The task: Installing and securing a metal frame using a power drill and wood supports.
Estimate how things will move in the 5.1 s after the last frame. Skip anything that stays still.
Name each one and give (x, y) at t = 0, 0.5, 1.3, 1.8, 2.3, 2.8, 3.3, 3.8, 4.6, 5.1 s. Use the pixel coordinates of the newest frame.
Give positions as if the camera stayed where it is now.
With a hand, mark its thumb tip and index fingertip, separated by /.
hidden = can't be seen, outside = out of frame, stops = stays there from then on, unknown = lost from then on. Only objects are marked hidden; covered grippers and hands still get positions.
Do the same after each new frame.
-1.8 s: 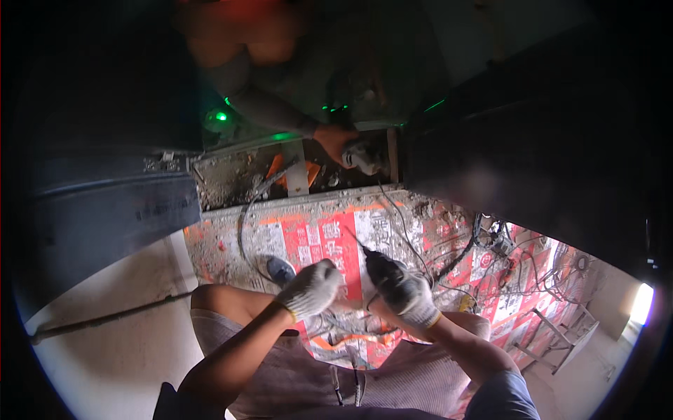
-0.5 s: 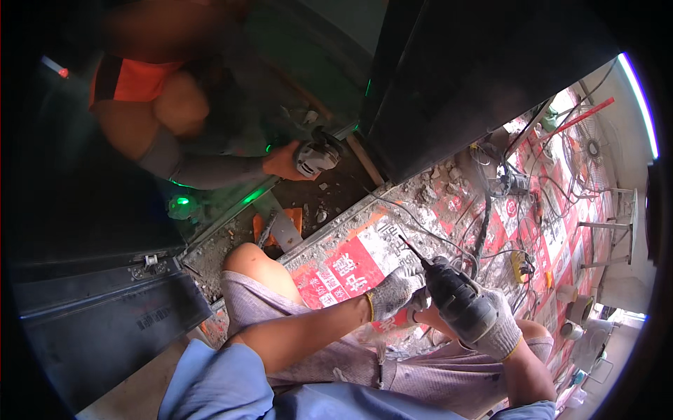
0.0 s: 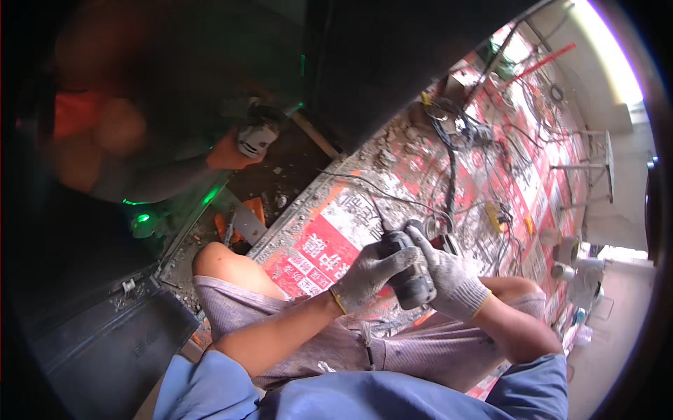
black cordless drill: (406, 269) (392, 264) (371, 261) stops
left hand: (402, 245)/(419, 250) (407, 275)/(391, 257) (386, 259)/(367, 246) stops
right hand: (418, 283)/(418, 230) (534, 293)/(543, 282) (532, 342)/(537, 339) (488, 285)/(496, 278) (458, 255)/(459, 235) (455, 267)/(460, 247) stops

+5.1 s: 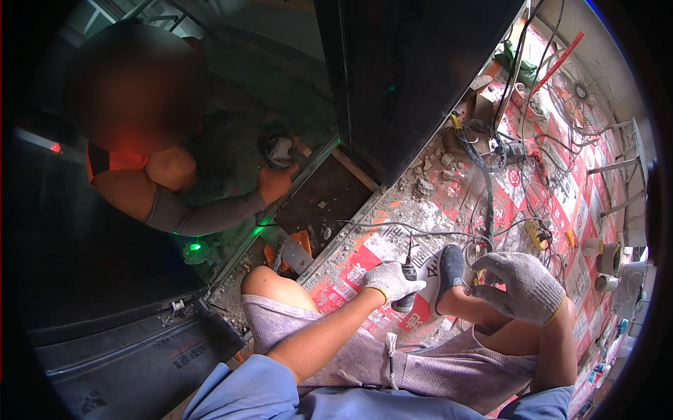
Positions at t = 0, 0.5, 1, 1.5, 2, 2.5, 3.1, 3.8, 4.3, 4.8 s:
right hand: (481, 293)/(484, 271) (481, 294)/(484, 271) (482, 294)/(484, 272) (480, 294)/(483, 271) (481, 294)/(484, 271) (481, 294)/(484, 273) (482, 294)/(485, 273) (482, 293)/(485, 271) (482, 293)/(484, 272) (506, 259)/(510, 238)

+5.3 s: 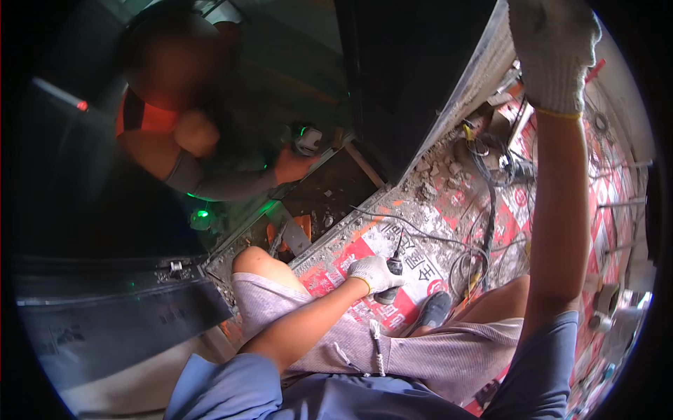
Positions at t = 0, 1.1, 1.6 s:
black cordless drill: (389, 280) (369, 304) (367, 323)
left hand: (404, 280)/(385, 275) (381, 295)/(361, 313) (380, 317)/(369, 333)

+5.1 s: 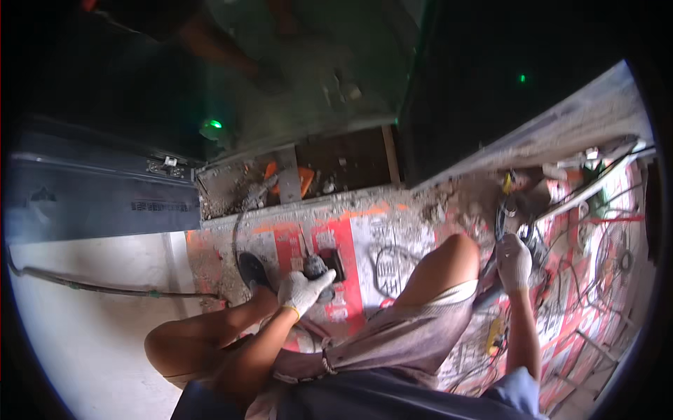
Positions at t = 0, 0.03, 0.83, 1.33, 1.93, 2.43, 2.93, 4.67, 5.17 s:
black cordless drill: (319, 276) (318, 276) (325, 264) (322, 254) (321, 257) (317, 259) (327, 261) (328, 268) (334, 270)
left hand: (332, 275)/(312, 286) (333, 275)/(313, 287) (340, 272)/(324, 264) (336, 263)/(330, 268) (335, 271)/(330, 271) (340, 244)/(338, 242) (338, 264)/(320, 261) (339, 272)/(316, 276) (343, 273)/(326, 275)
right hand: (502, 251)/(504, 244) (505, 238)/(506, 231) unknown

